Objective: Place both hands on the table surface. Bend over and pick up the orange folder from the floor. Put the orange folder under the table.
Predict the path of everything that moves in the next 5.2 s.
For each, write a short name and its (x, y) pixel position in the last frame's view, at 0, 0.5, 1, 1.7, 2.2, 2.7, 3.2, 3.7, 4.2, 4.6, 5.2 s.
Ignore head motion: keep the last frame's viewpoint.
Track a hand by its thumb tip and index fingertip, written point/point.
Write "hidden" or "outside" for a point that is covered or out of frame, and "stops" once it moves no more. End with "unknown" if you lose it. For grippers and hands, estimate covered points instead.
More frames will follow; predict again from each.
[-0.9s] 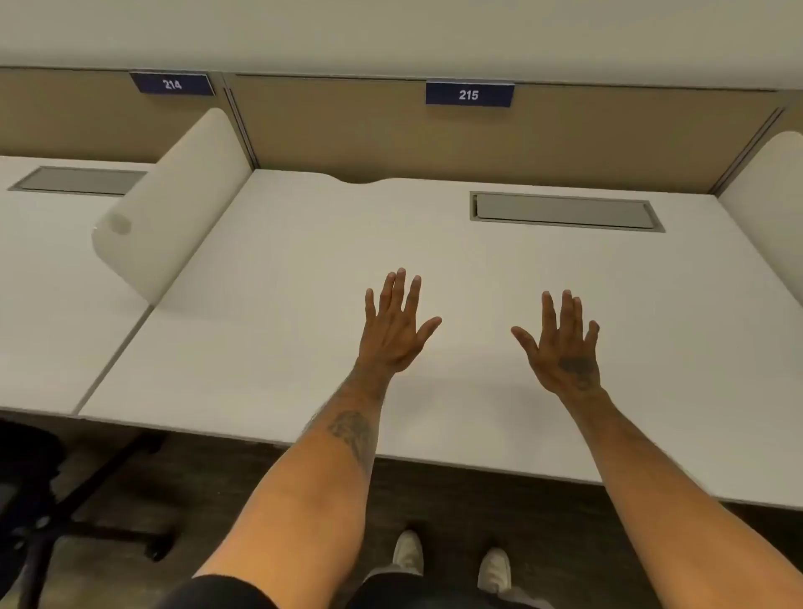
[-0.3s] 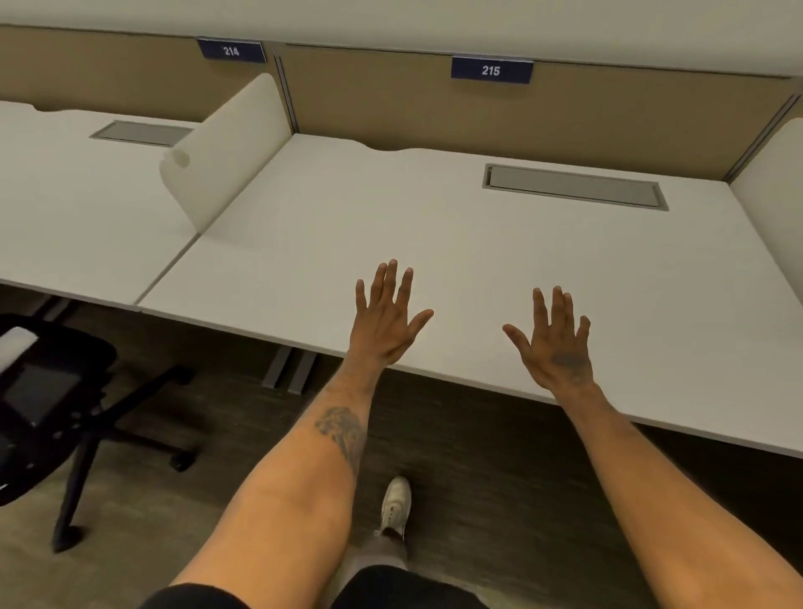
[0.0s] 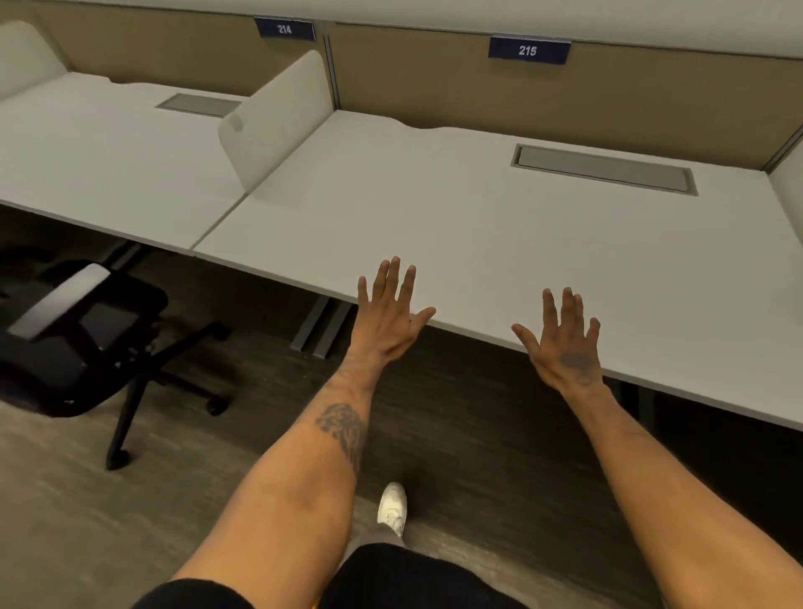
orange folder: hidden (298, 555) (298, 555) (298, 555) (298, 555) (298, 555) (296, 542) (279, 515) (281, 452) (301, 426) (346, 393)
left hand: (430, 308)/(408, 265) (318, 390)/(290, 344) (105, 535)/(81, 479) outside/(39, 568) (140, 594)/(126, 563) (229, 597)/(210, 584) (246, 603)/(236, 595) (211, 567)/(210, 550) (206, 478)/(196, 465) (236, 431)/(232, 417) (288, 393)/(292, 377)
right hand: (520, 326)/(551, 294) (417, 391)/(446, 350) (222, 512)/(272, 454) outside/(198, 545) (202, 596)/(244, 549) (276, 583)/(304, 557) (288, 585)/(312, 573) (265, 555)/(283, 547) (260, 473)/(281, 468) (288, 437)/(305, 434) (332, 404)/(340, 402)

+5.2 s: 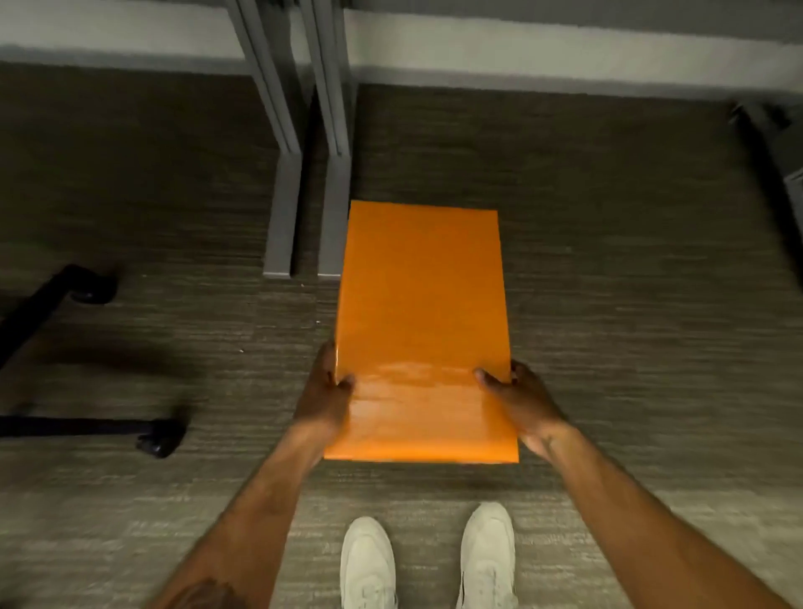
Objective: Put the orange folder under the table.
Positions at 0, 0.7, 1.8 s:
orange folder: (423, 326) (413, 277) (407, 220)
left hand: (352, 376)/(340, 336) (357, 313)/(355, 287) (359, 282)/(354, 264)
right hand: (478, 369)/(480, 355) (450, 306)/(455, 302) (452, 285)/(453, 279)

